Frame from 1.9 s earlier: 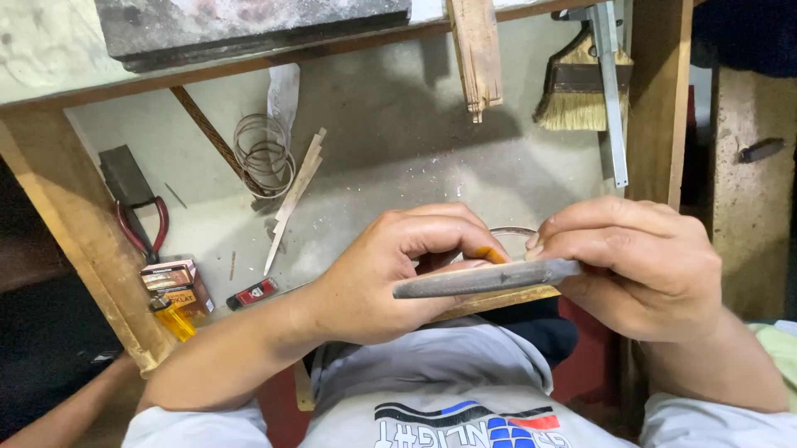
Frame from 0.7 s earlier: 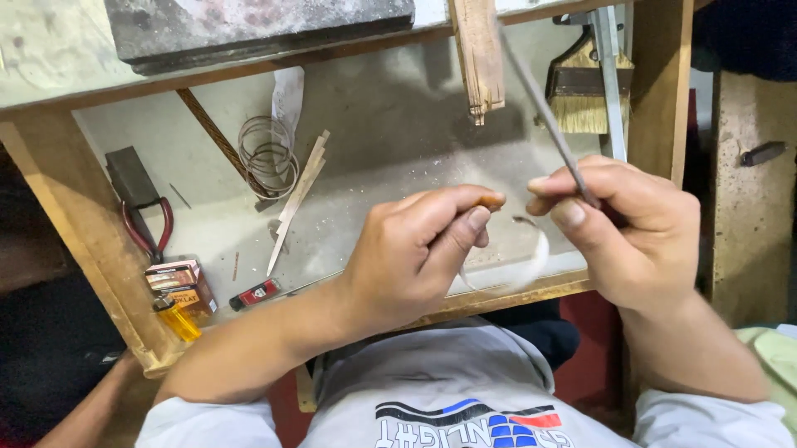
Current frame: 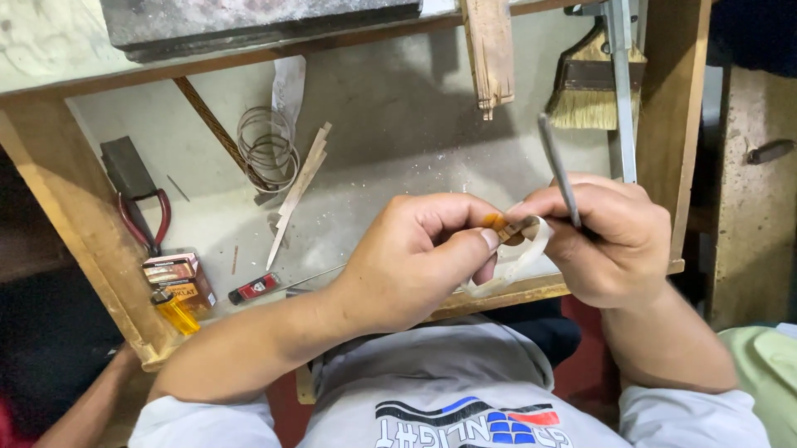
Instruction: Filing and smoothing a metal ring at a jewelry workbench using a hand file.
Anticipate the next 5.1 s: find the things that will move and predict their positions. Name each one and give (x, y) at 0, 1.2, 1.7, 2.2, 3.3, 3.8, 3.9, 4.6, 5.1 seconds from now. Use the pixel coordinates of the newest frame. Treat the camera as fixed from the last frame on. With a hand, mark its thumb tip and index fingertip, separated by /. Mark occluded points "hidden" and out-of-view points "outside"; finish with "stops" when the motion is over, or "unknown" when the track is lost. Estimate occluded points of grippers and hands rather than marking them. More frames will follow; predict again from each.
metal hand file with red handle: (562, 180) (555, 204) (560, 200) (574, 192) (591, 117) (577, 52) (597, 54) (504, 97) (505, 111)
open silver bangle ring: (511, 255) (509, 269) (508, 266) (511, 265) (484, 207) (497, 114) (500, 105) (495, 101) (496, 99)
left hand: (490, 239)/(502, 261) (488, 255)/(506, 268) (485, 254)/(494, 275) (490, 254)/(494, 276) (466, 167)/(494, 148) (479, 118)/(475, 110) (479, 116)/(477, 110) (479, 109)/(475, 110) (482, 108)/(478, 109)
right hand: (537, 215)/(518, 212) (525, 230)/(515, 227) (535, 224)/(513, 225) (527, 231)/(512, 226) (523, 208)/(516, 197) (523, 105)/(527, 100) (577, 107)/(543, 94) (505, 173)/(514, 125) (506, 188)/(515, 141)

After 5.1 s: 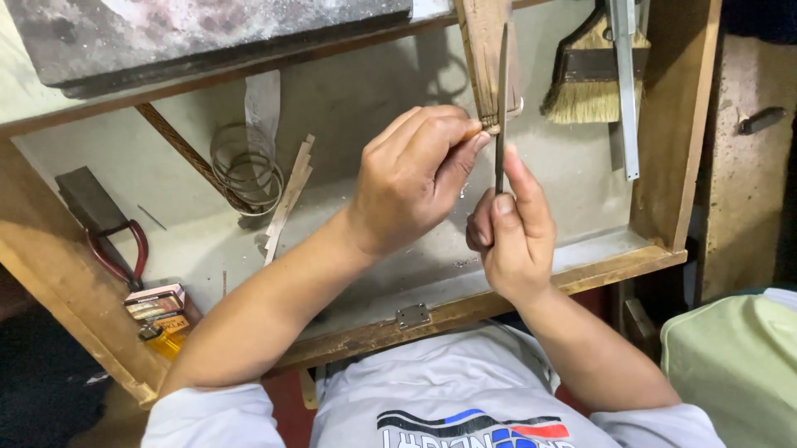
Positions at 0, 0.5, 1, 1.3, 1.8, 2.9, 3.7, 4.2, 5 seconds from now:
metal hand file with red handle: (502, 118) (501, 97) (498, 96) (498, 105) (497, 122) (498, 106) (642, 139) (611, 169) (548, 290)
open silver bangle ring: (498, 121) (500, 120) (501, 120) (504, 119) (503, 120) (504, 126) (484, 226) (529, 282) (528, 276)
left hand: (483, 132)/(478, 132) (485, 130)/(479, 131) (486, 132)/(479, 132) (487, 134)/(477, 133) (489, 131)/(482, 132) (488, 137)/(482, 135) (502, 228)/(503, 222) (496, 254)/(507, 230) (509, 315)/(519, 306)
right hand: (506, 201)/(515, 151) (510, 187)/(517, 135) (508, 184)/(514, 132) (506, 185)/(511, 136) (508, 198)/(511, 151) (511, 191)/(515, 140) (599, 218)/(580, 190) (586, 305)/(555, 228) (557, 283)/(559, 280)

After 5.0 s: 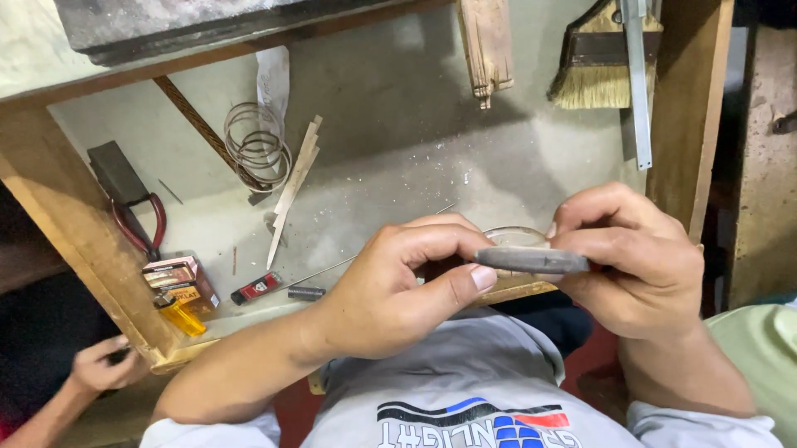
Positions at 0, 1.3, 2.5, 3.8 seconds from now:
metal hand file with red handle: (538, 261) (533, 236) (614, 116) (634, 167)
open silver bangle ring: (516, 243) (511, 255) (513, 236) (522, 262)
left hand: (491, 275)/(503, 270) (492, 264)/(514, 257) (492, 223)/(515, 233) (489, 250)/(502, 281)
right hand: (548, 255)/(549, 251) (531, 257)/(541, 243) (536, 203)/(523, 187) (547, 229)/(535, 221)

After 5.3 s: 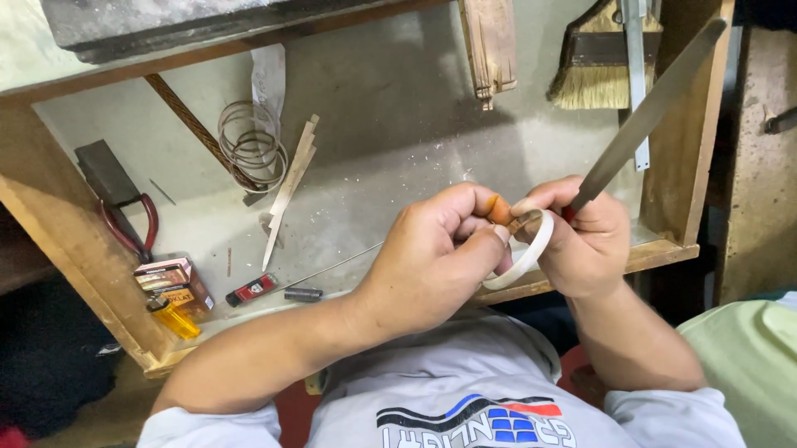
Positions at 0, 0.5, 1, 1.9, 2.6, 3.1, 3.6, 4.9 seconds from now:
metal hand file with red handle: (635, 128) (647, 102) (597, 52) (652, 76) (665, 77) (578, 30) (499, 121) (506, 93)
open silver bangle ring: (519, 249) (516, 221) (496, 120) (512, 191) (522, 205) (495, 99) (491, 93) (488, 90)
left hand: (497, 237)/(507, 236) (482, 198)/(485, 174) (474, 117)/(470, 100) (480, 165)/(512, 167) (473, 186)/(506, 176) (468, 107)/(468, 99) (476, 100)/(470, 98) (478, 106)/(471, 104)
right hand: (536, 217)/(529, 207) (612, 204)/(549, 167) (531, 127)/(533, 113) (575, 171)/(543, 150) (586, 181)/(555, 167) (519, 88)/(523, 89) (493, 198)/(510, 147) (499, 179)/(514, 129)

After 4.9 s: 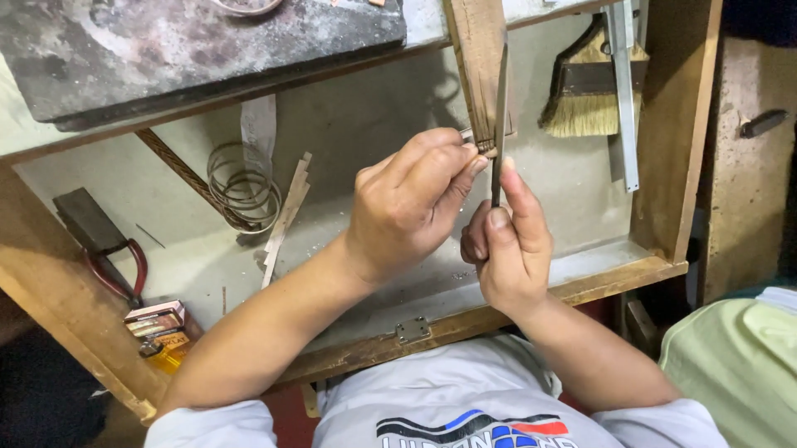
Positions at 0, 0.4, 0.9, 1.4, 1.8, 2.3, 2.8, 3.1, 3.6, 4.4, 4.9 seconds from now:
metal hand file with red handle: (499, 134) (500, 128) (501, 132) (496, 152) (496, 122) (497, 135) (498, 132) (498, 135) (630, 165) (642, 213) (614, 328)
open silver bangle ring: (486, 146) (487, 147) (489, 145) (487, 145) (488, 145) (489, 144) (490, 145) (490, 145) (516, 216) (539, 285) (540, 305)
left hand: (477, 161)/(469, 159) (477, 160)/(469, 158) (479, 161)/(470, 159) (478, 160)/(467, 161) (476, 160)/(469, 161) (478, 160)/(471, 158) (479, 160)/(472, 160) (480, 161)/(470, 162) (482, 193)/(475, 201) (515, 287)/(509, 278) (524, 325)/(537, 315)
right hand: (496, 218)/(510, 171) (498, 219)/(510, 171) (498, 215)/(513, 168) (498, 228)/(510, 180) (498, 209)/(509, 157) (500, 216)/(510, 165) (501, 216)/(511, 165) (501, 217)/(510, 166) (587, 239)/(609, 184) (558, 286)/(555, 257) (553, 313)/(558, 290)

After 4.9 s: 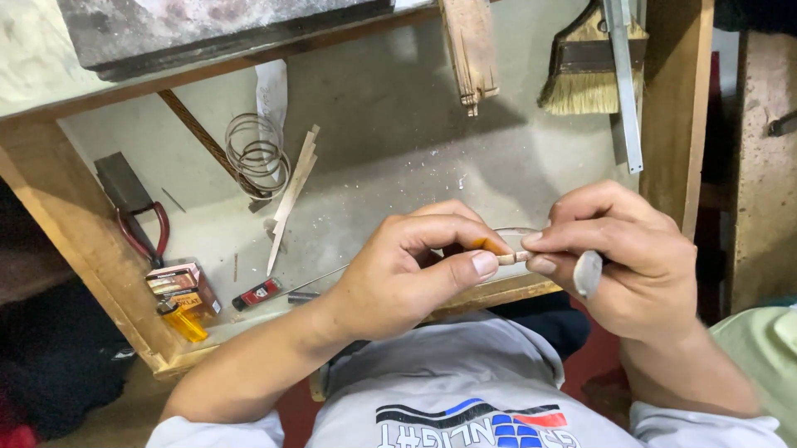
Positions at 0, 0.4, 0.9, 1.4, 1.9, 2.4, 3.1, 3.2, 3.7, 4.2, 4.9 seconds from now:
metal hand file with red handle: (587, 274) (587, 289) (565, 303) (541, 297) (523, 253) (517, 144) (592, 160) (604, 163) (622, 210) (626, 207) (612, 200)
open silver bangle ring: (513, 249) (509, 251) (507, 246) (503, 238) (501, 242) (506, 236) (495, 241) (496, 242) (494, 261) (496, 257) (493, 253)
left hand: (493, 261)/(507, 254) (491, 265)/(508, 256) (491, 263)/(506, 253) (488, 258)/(503, 248) (483, 248)/(496, 242) (478, 217)/(489, 210) (478, 227)/(500, 230) (480, 227)/(503, 230) (474, 243)/(482, 270) (474, 245)/(486, 266) (484, 241)/(496, 254)
right hand: (529, 262)/(533, 238) (530, 267)/(530, 245) (528, 263)/(525, 244) (519, 257)/(518, 240) (537, 230)/(514, 225) (523, 204)/(508, 177) (511, 216)/(498, 202) (519, 219)/(502, 204) (523, 238)/(500, 220) (519, 233)/(498, 219) (515, 228)/(497, 211)

